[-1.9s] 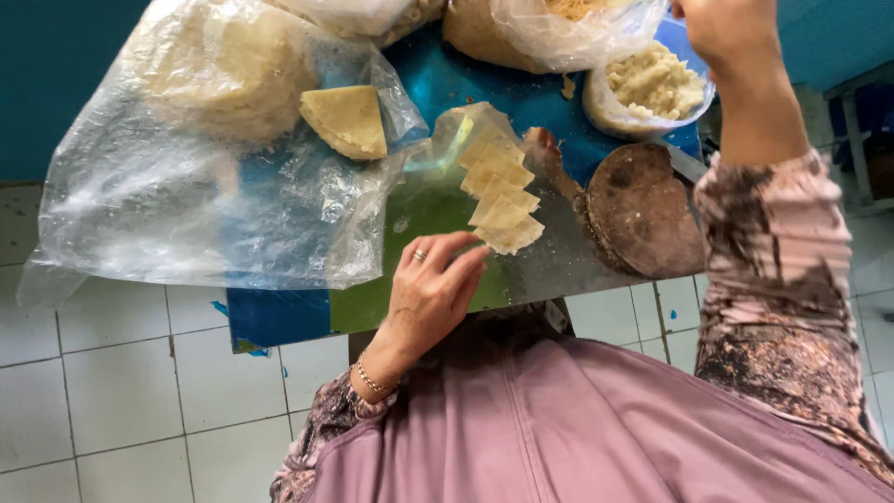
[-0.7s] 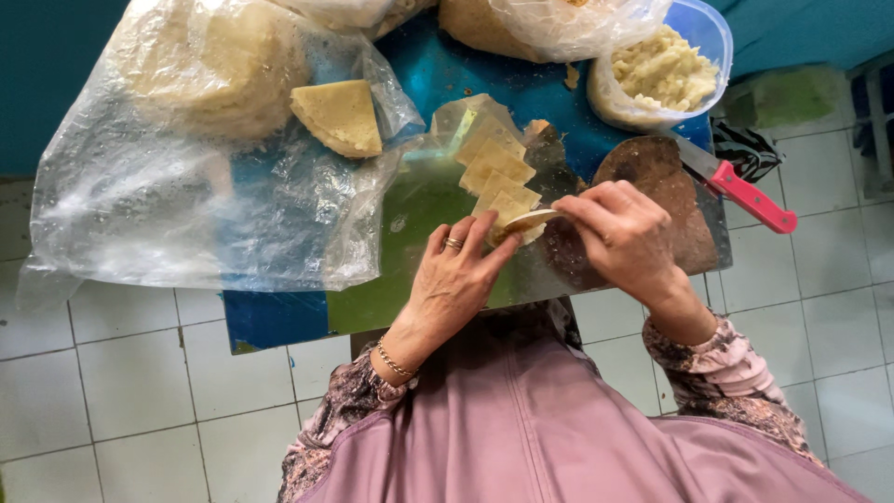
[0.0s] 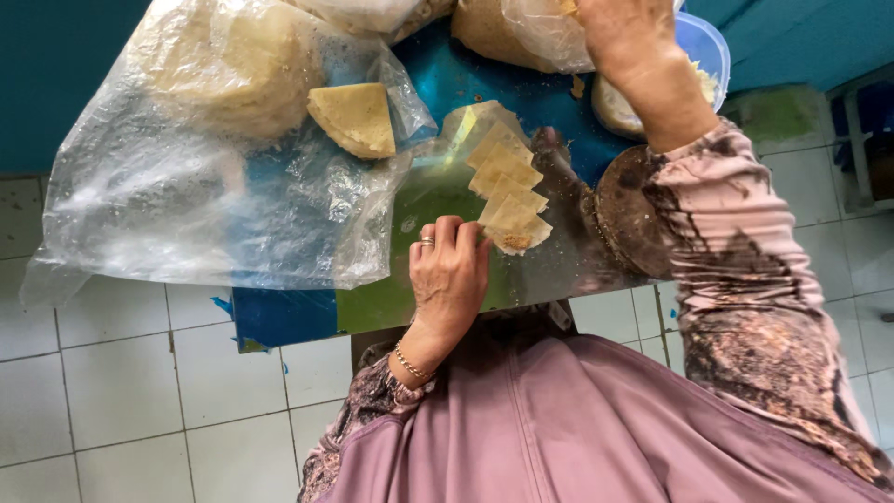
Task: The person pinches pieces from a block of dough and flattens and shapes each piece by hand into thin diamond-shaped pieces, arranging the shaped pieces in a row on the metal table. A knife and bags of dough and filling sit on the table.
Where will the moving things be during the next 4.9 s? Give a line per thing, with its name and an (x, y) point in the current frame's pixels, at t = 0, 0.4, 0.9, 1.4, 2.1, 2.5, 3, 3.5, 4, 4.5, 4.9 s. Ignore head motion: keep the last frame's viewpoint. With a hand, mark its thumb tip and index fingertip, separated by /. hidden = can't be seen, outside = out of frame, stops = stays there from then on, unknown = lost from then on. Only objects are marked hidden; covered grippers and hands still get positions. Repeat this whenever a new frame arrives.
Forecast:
thin pastry wrapper wedge: (518, 235) (518, 235) (509, 236) (503, 233) (502, 228) (503, 229) (502, 220) (502, 229) (504, 250) (501, 254) (500, 259)
left hand: (489, 243)/(478, 233) (491, 238)/(480, 231) (487, 241)/(479, 238) (483, 242)/(471, 228) (495, 256)/(500, 241) (492, 252)/(490, 243) (486, 248)/(496, 234) (487, 259)/(494, 247) (486, 275)/(493, 266) (492, 268)/(486, 256) (496, 284)/(498, 278)
right hand: (585, 19)/(593, 20) (550, 232)/(560, 226) (534, 244)/(541, 232) (533, 250)/(531, 234) (521, 261)/(517, 237) (520, 259)/(520, 233) (516, 246)/(513, 229) (520, 260)/(509, 237) (512, 271)/(510, 263) (516, 283)/(509, 270) (510, 274)/(516, 266)

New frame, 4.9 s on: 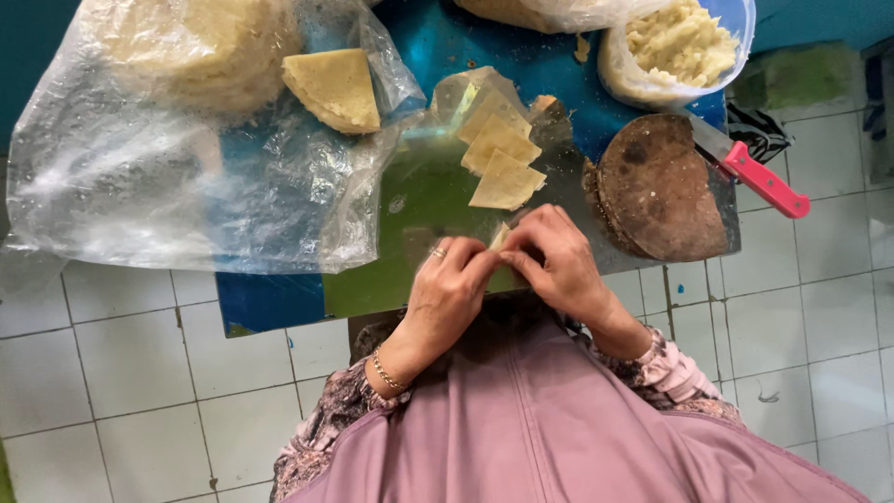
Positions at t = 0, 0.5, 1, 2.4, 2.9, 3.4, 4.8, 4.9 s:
left hand: (494, 265)/(495, 259) (488, 267)/(497, 256) (487, 259)/(496, 242) (510, 252)/(513, 218) (507, 250)/(507, 222) (482, 225)/(500, 183) (482, 205)/(473, 199) (485, 203)/(473, 201)
right hand: (509, 253)/(515, 245) (507, 250)/(510, 242) (517, 240)/(513, 233) outside unknown

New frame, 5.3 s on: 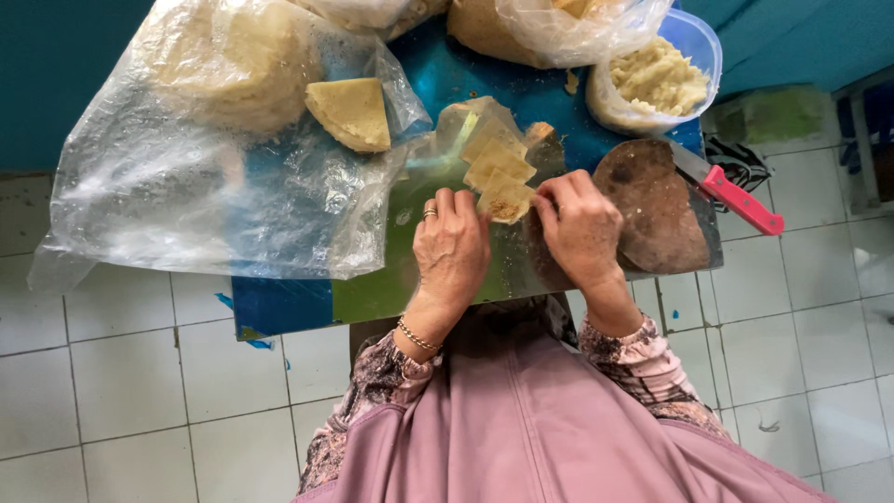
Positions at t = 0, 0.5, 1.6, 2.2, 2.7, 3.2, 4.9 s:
thin pastry wrapper wedge: (506, 200) (505, 201) (503, 198) (493, 236) (494, 240) (495, 236) hidden
left hand: (483, 215)/(470, 213) (493, 217)/(481, 208) (490, 230)/(499, 212) (485, 256)/(486, 251) (482, 273)/(491, 261) (486, 260)/(489, 252) (489, 254)/(506, 207)
right hand: (533, 197)/(542, 193) (528, 198)/(536, 194) (521, 222)/(514, 202) (505, 256)/(506, 248) (507, 261)/(509, 254) (504, 253)/(506, 244) unknown

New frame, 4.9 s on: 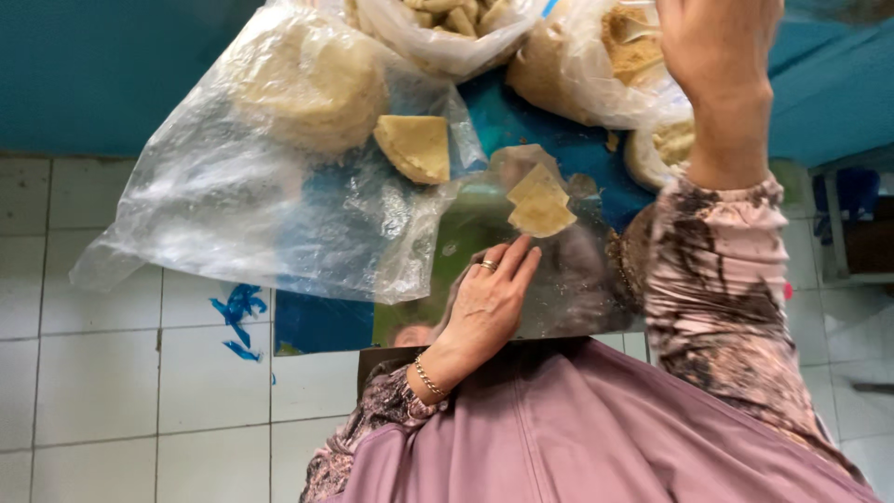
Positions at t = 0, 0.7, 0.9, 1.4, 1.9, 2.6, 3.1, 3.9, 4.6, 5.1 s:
white plastic spoon: hidden (662, 77) (602, 167) (563, 211) (671, 48) (638, 72) stops
thin pastry wrapper wedge: (542, 214) (542, 214) (542, 214) (535, 210) (527, 208) (529, 205) (531, 212) (519, 264) stops
left hand: (511, 290)/(533, 247) (501, 273)/(520, 237) (491, 259)/(510, 223) (492, 245)/(520, 209) (480, 244)/(492, 211) (503, 210)/(500, 196) (510, 226)/(517, 215) (504, 283)/(510, 282) (511, 300)/(518, 293) (508, 301)/(517, 285)

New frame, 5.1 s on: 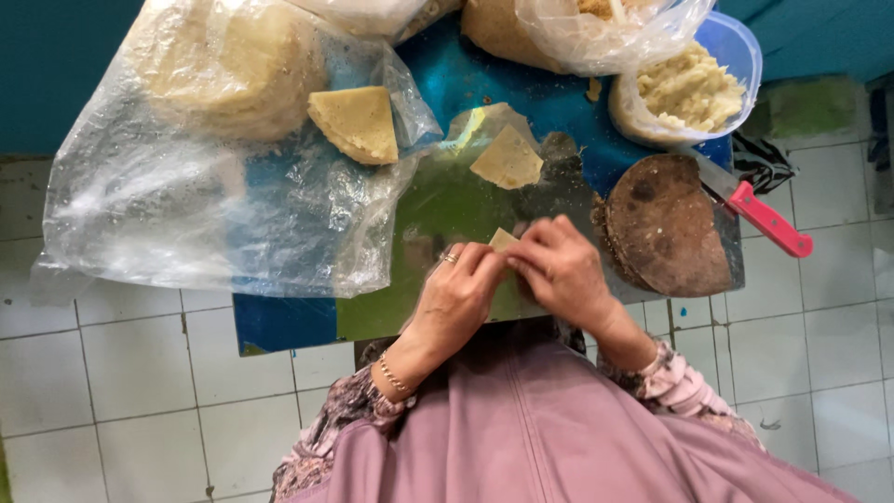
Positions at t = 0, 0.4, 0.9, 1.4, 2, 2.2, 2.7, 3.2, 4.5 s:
left hand: (493, 275)/(501, 259) (486, 265)/(497, 247) (476, 239)/(481, 219) (499, 250)/(496, 246) (497, 258)/(494, 256) (500, 251)/(493, 249) (494, 250)/(504, 238) (489, 252)/(503, 238) (498, 243)/(507, 233)
right hand: (513, 260)/(511, 250) (511, 261)/(513, 247) (495, 281)/(501, 231) (685, 143)/(690, 116) (540, 248)/(532, 235) (515, 258)/(523, 242) (521, 241)/(527, 226) (530, 224)/(532, 214) (657, 124)/(666, 118)

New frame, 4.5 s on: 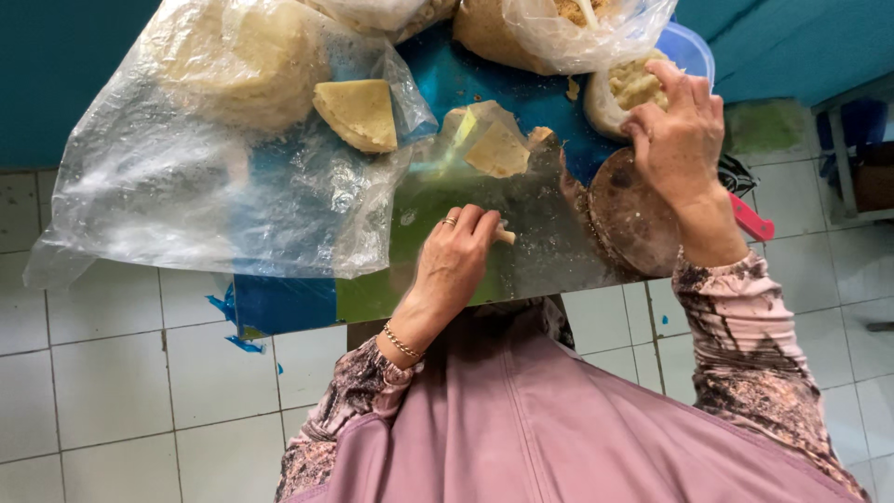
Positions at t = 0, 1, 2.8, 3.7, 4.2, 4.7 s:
thin pastry wrapper wedge: (501, 236) (502, 215) hidden hidden hidden hidden
thin pastry wrapper wedge: (497, 151) (497, 151) (503, 155) (460, 212) stops
left hand: (488, 238)/(496, 228) (479, 230)/(483, 213) (496, 148)/(489, 141) (467, 251)/(466, 233) (480, 266)/(477, 233) (487, 256)/(473, 220)
right hand: (630, 129)/(637, 123) (663, 156)/(660, 121) (513, 154)/(521, 132) unknown

